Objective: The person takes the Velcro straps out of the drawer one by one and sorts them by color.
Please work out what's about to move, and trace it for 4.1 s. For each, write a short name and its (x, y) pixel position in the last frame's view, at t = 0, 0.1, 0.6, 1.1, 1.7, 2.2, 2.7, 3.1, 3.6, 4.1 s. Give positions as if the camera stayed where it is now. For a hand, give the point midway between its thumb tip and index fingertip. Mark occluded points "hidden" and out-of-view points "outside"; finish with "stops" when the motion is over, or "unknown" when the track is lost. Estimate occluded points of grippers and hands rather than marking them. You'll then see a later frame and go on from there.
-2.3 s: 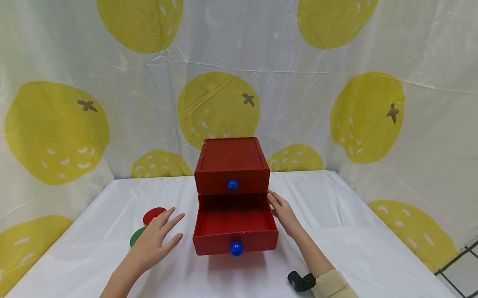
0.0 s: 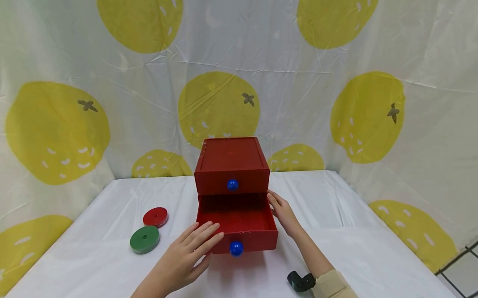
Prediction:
red middle drawer with blue knob: (235, 235) (235, 235) (235, 235) (236, 235) (235, 231) (234, 228) (235, 228) (235, 227) (234, 216) (233, 213)
left hand: (222, 247) (224, 249) (227, 253) (227, 252) (228, 248) (227, 242) (227, 242) (227, 240) (228, 228) (227, 225)

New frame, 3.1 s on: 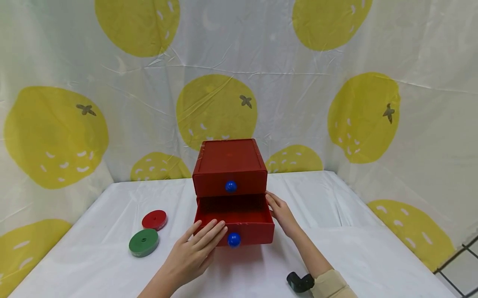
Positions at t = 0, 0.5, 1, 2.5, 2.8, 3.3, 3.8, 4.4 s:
red middle drawer with blue knob: (234, 228) (233, 217) (232, 215) (231, 206) stops
left hand: (226, 241) (226, 229) (226, 226) (231, 215) (231, 215) (233, 217) (244, 225) (245, 232)

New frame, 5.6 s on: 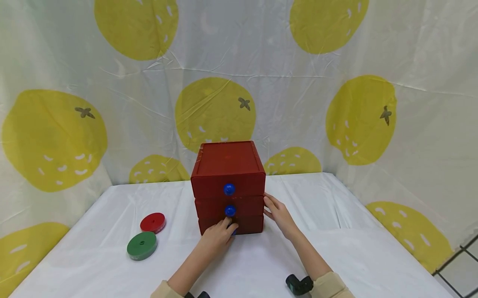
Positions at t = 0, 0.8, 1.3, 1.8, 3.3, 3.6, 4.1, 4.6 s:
red bottom drawer with blue knob: (236, 225) (236, 226) (235, 229) (235, 231) (234, 249) (234, 251) (234, 254) (235, 257)
left hand: (240, 233) (241, 233) (241, 238) (242, 243) (245, 283) (247, 288) (248, 292) (249, 296)

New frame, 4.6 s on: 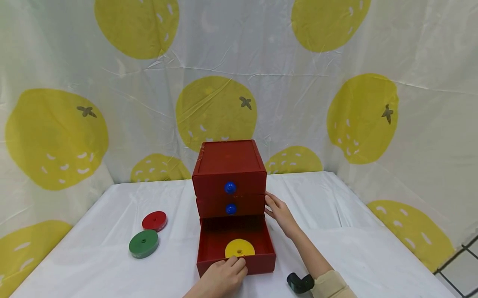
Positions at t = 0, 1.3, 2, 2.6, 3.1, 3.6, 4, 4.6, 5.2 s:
left hand: (251, 294) outside (252, 278) (245, 254) (242, 253) (244, 260) (249, 262) (252, 260) (254, 253)

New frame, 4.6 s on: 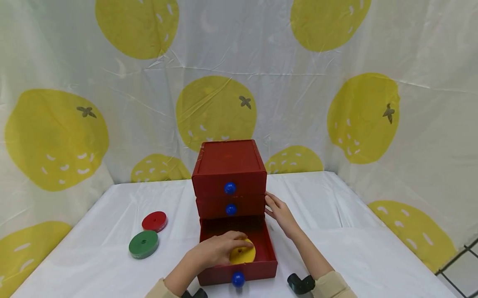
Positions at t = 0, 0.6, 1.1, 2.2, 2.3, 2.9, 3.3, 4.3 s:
yellow Velcro strap roll: (241, 252) (242, 246) (239, 238) (226, 235) (223, 235) (203, 232) (193, 234) (154, 245)
left hand: (252, 260) (254, 254) (252, 245) (238, 242) (234, 241) (216, 238) (205, 240) (166, 247)

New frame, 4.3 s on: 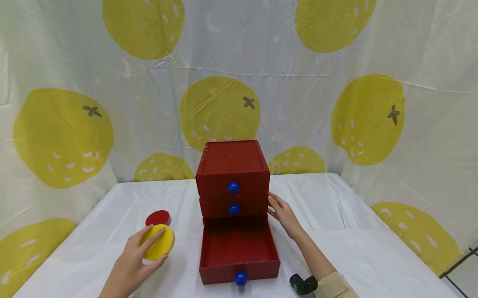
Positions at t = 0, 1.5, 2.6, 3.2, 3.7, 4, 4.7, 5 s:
yellow Velcro strap roll: (158, 243) (135, 259) (135, 269) stops
left hand: (170, 245) (145, 259) (147, 272) (149, 270) (149, 263) (152, 260) (166, 253) (178, 253)

